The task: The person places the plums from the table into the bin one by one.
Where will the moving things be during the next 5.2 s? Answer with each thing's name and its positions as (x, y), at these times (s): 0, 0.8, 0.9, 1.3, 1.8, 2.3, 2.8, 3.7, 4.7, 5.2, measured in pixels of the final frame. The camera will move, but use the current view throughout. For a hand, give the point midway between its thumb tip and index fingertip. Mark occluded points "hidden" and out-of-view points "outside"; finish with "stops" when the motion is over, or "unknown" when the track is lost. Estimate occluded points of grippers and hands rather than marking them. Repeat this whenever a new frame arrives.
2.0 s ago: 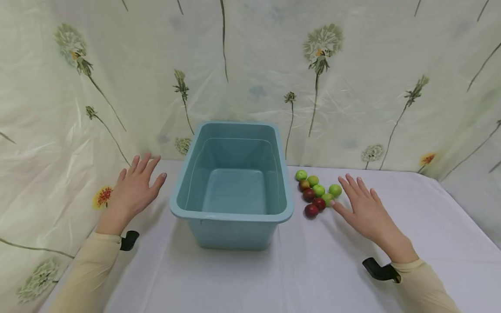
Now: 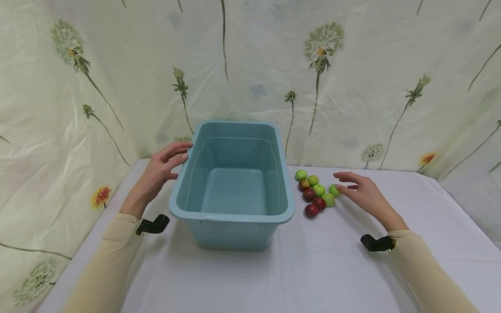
green plum: (335, 190) (335, 190) (335, 190) (335, 190) (332, 185) (326, 179) (320, 174) (314, 153) (305, 142) (300, 137)
right hand: (341, 180) (340, 186) (339, 186) (341, 188) (339, 183) (332, 179) (326, 173) (322, 153) (313, 142) (308, 137)

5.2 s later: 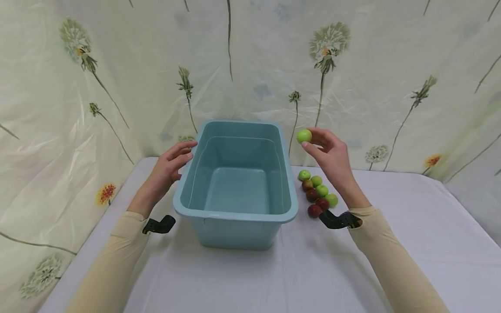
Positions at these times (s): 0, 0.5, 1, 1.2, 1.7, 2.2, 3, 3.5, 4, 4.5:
green plum: (305, 136) (292, 134) (281, 135) (276, 134) (264, 137) (255, 141) (246, 153) (220, 173) stops
right hand: (312, 137) (302, 134) (291, 135) (287, 136) (277, 138) (266, 143) (257, 153) (266, 146) (290, 145) (304, 151)

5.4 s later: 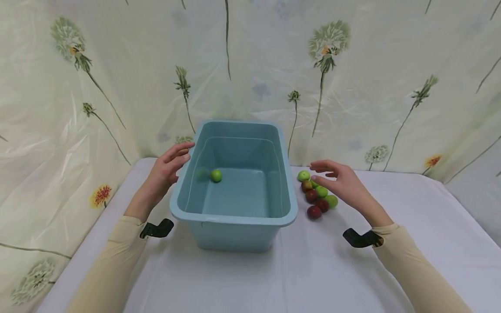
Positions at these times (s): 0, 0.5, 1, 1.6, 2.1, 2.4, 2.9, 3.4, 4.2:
green plum: (331, 201) (331, 201) (331, 201) (331, 201) (332, 200) (333, 198) (333, 189) (325, 180) (314, 169)
right hand: (318, 171) (326, 180) (335, 187) (336, 195) (337, 198) (338, 196) (338, 187) (330, 178) (321, 166)

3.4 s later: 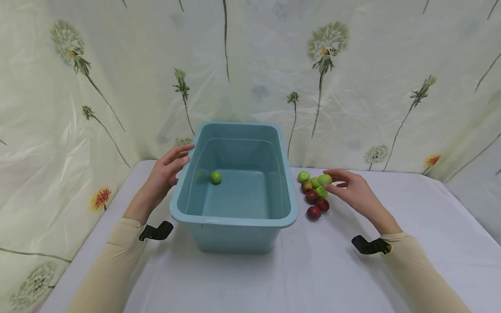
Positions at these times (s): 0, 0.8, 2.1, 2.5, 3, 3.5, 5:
green plum: (325, 181) (313, 169) (303, 147) (291, 143) (274, 143) (260, 148) (249, 195)
right hand: (330, 178) (321, 166) (312, 146) (300, 142) (284, 143) (268, 147) (257, 157)

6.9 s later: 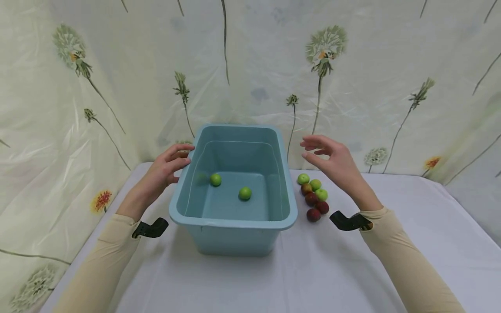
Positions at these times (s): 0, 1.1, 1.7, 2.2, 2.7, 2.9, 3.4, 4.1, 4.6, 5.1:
yellowish green plum: (315, 184) (315, 184) (315, 184) (316, 184) (316, 183) (317, 179) (316, 176) (314, 173) (312, 159) (303, 150)
right hand: (311, 148) (321, 167) (322, 176) (321, 181) (322, 181) (322, 178) (322, 174) (318, 171) (318, 159) (311, 149)

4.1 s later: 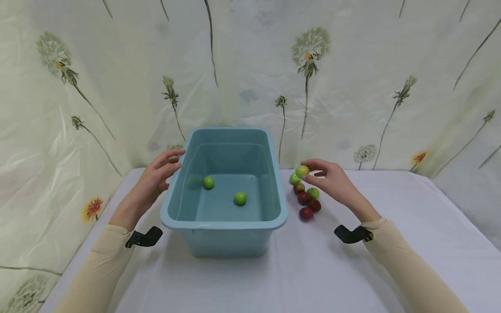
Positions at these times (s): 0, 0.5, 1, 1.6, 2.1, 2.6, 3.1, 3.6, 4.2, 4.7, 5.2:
yellowish green plum: (303, 172) (300, 158) (290, 150) (268, 139) (248, 142) (237, 154) (208, 174) stops
right hand: (308, 170) (308, 158) (299, 148) (277, 138) (258, 142) (245, 154) (245, 156) (251, 150) (276, 143) (290, 149) (297, 159)

